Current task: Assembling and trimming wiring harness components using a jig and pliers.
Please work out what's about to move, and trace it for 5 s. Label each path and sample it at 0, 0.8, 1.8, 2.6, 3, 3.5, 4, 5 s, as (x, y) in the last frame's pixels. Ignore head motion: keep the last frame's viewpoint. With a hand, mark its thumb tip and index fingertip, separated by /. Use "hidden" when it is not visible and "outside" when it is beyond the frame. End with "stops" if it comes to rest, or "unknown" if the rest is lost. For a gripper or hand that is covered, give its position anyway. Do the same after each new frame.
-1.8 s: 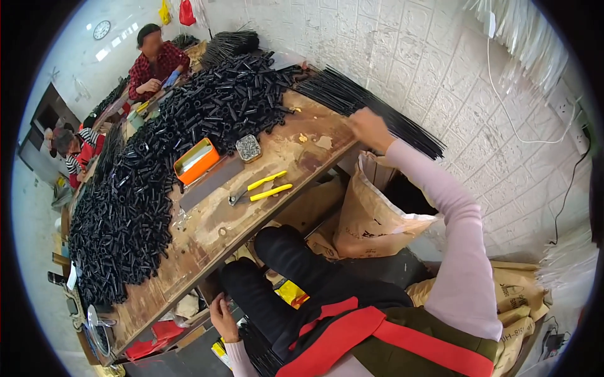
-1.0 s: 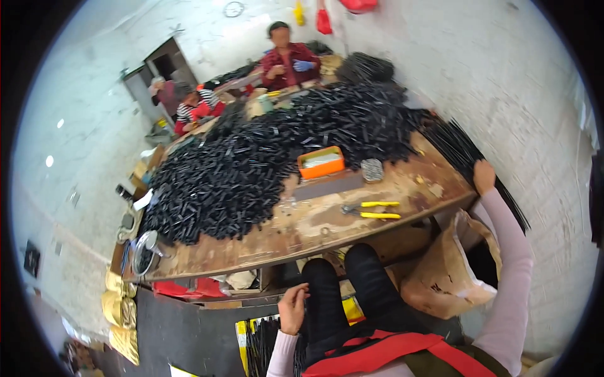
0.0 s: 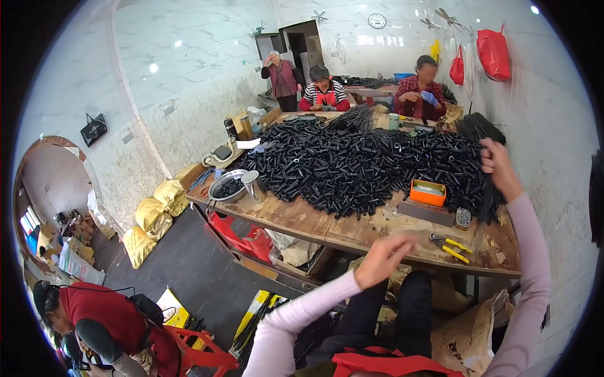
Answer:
bundle of thin black rods: (491, 174) (383, 234) (438, 215) (417, 224) (396, 219) (414, 233) (427, 229) (417, 226)
left hand: (408, 245)/(415, 238) (383, 267)/(391, 250) (435, 248)/(439, 242) (421, 230)/(426, 226) (400, 229)/(407, 225) (410, 229)/(424, 232) (417, 222)/(434, 228) (418, 233)/(421, 226)
right hand: (489, 141)/(488, 147) (386, 125)/(374, 132) (522, 250)/(529, 248) (439, 194)/(444, 207) (403, 204)/(407, 207) (422, 192)/(405, 191) (428, 200)/(416, 196) (402, 260)/(399, 250)

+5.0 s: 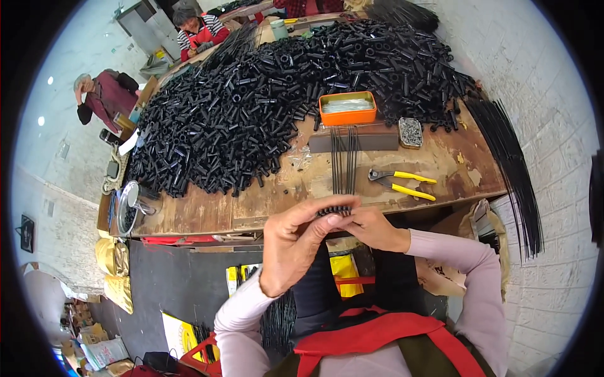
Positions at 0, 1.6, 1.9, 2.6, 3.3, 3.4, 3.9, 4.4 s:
bundle of thin black rods: (343, 184) (338, 204) (332, 218) (337, 225) (337, 225) (336, 227) (337, 226) (342, 188)
thin silver wire: hidden hidden (344, 184) (342, 190) (361, 183) (353, 188) (326, 196) (329, 185)
left hand: (341, 219)/(345, 201) (361, 214)/(366, 181) (336, 202)/(339, 178) (335, 199)/(342, 183) (338, 200)/(346, 179) (338, 202)/(346, 180) (332, 206)/(340, 181) (352, 225)/(359, 192)
right hand: (339, 227)/(330, 215) (368, 167)/(358, 164) (390, 195)/(353, 184) (381, 200)/(347, 192) (405, 191)/(384, 179) (400, 193)/(380, 183) (376, 201)/(351, 194) (390, 145)/(385, 140)

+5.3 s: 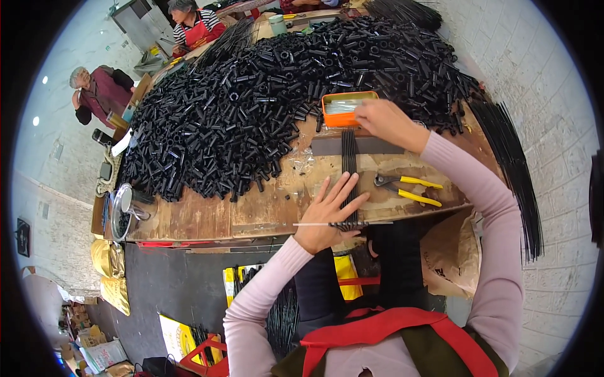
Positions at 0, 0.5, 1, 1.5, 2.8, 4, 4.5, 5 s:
bundle of thin black rods: (348, 184) (349, 179) (349, 179) (349, 179) (351, 181) (354, 200) (348, 231) (348, 231)
thin silver wire: (333, 213) (332, 225) (333, 225) (333, 225) (348, 223) (346, 308) (327, 330) (328, 328)
thin silver wire: hidden (352, 129) (347, 129) (348, 128) (363, 82) hidden (342, 136) (339, 136)
right hand: (363, 116)/(364, 116) (374, 134)/(371, 130) (380, 139)/(365, 128) (371, 129)/(363, 125) (357, 103)/(356, 103) (380, 137)/(364, 129) (374, 138)/(365, 134) (369, 137)/(359, 134)

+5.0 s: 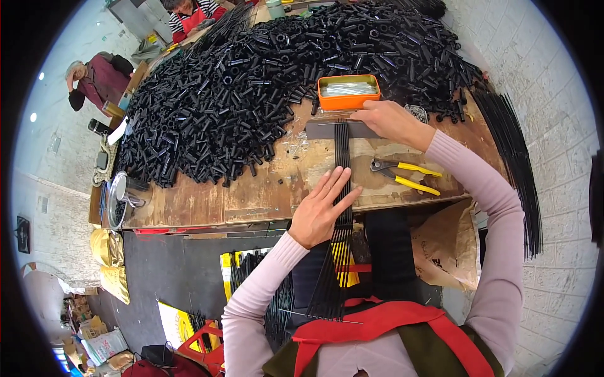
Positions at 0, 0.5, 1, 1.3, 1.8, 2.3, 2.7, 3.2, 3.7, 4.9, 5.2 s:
bundle of thin black rods: (343, 216) (342, 216) (342, 189) (340, 170) (378, 217) (423, 217) (359, 227) (350, 230) (344, 228) stops
thin silver wire: (321, 316) (322, 314) (329, 258) hidden hidden hidden hidden hidden hidden hidden hidden
small black plastic cap piece: hidden hidden hidden hidden hidden hidden hidden hidden hidden (286, 96) (275, 130)
right hand: (367, 120)/(356, 117) (360, 116)/(357, 112) (377, 245)/(341, 193) (346, 210)/(336, 204) (405, 166)/(389, 92) (418, 145)/(406, 173) (355, 235)/(349, 250) (347, 233)/(343, 228) (339, 235)/(334, 234) (339, 231)/(333, 230) (344, 229)/(333, 230)

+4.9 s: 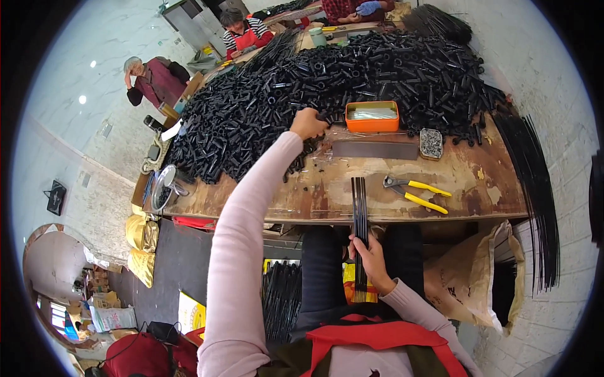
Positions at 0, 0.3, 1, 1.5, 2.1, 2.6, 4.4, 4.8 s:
bundle of thin black rods: (360, 238) (356, 239) (358, 325) (356, 341) (352, 341) (352, 340) (352, 345) (352, 345)
small black plastic cap piece: (322, 118) (306, 145) (278, 215) (307, 242) (306, 241) (311, 254) (324, 265) (324, 265)
black plastic runner tube: hidden hidden hidden (296, 259) (299, 259) (299, 270) stops
left hand: (322, 126)/(317, 125) (325, 149)/(328, 145) (296, 213)/(303, 212) (307, 247)/(312, 240) (309, 245)/(314, 238) (306, 258)/(315, 252) (318, 268)/(325, 261) (318, 269)/(324, 262)
right hand: (354, 241)/(349, 239) (357, 238)/(348, 238) (354, 299)/(351, 300) (343, 296)/(342, 297) (341, 295)/(339, 293) stops

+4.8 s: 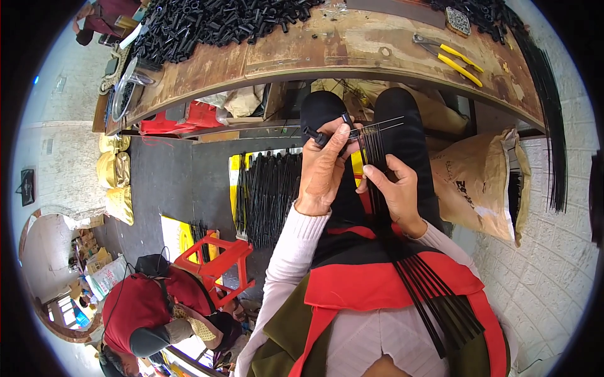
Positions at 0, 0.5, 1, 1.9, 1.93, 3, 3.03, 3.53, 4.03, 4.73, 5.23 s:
thin silver wire: (374, 124) (371, 125) (370, 126) (369, 126) (369, 126) (371, 126) (371, 126) (367, 125) stops
black plastic runner tube: (315, 135) (314, 139) (314, 148) (321, 145) (320, 144) (334, 148) (335, 148) (321, 138) (340, 97) (342, 99) (346, 100)
left hand: (342, 128)/(348, 121) (340, 129)/(345, 125) (347, 140)/(349, 123) (347, 140)/(349, 124) (347, 140)/(349, 124) (345, 140)/(366, 133) (346, 140)/(366, 134) (330, 114)/(342, 101) (350, 112)/(356, 102) (348, 114)/(342, 97) (348, 115)/(350, 99)
right hand: (367, 169)/(365, 167) (363, 170)/(361, 164) (364, 170)/(365, 167) (368, 156)/(361, 155) (368, 157)/(361, 154) (369, 157)/(362, 154) (371, 156)/(363, 152) (370, 153)/(357, 144) stops

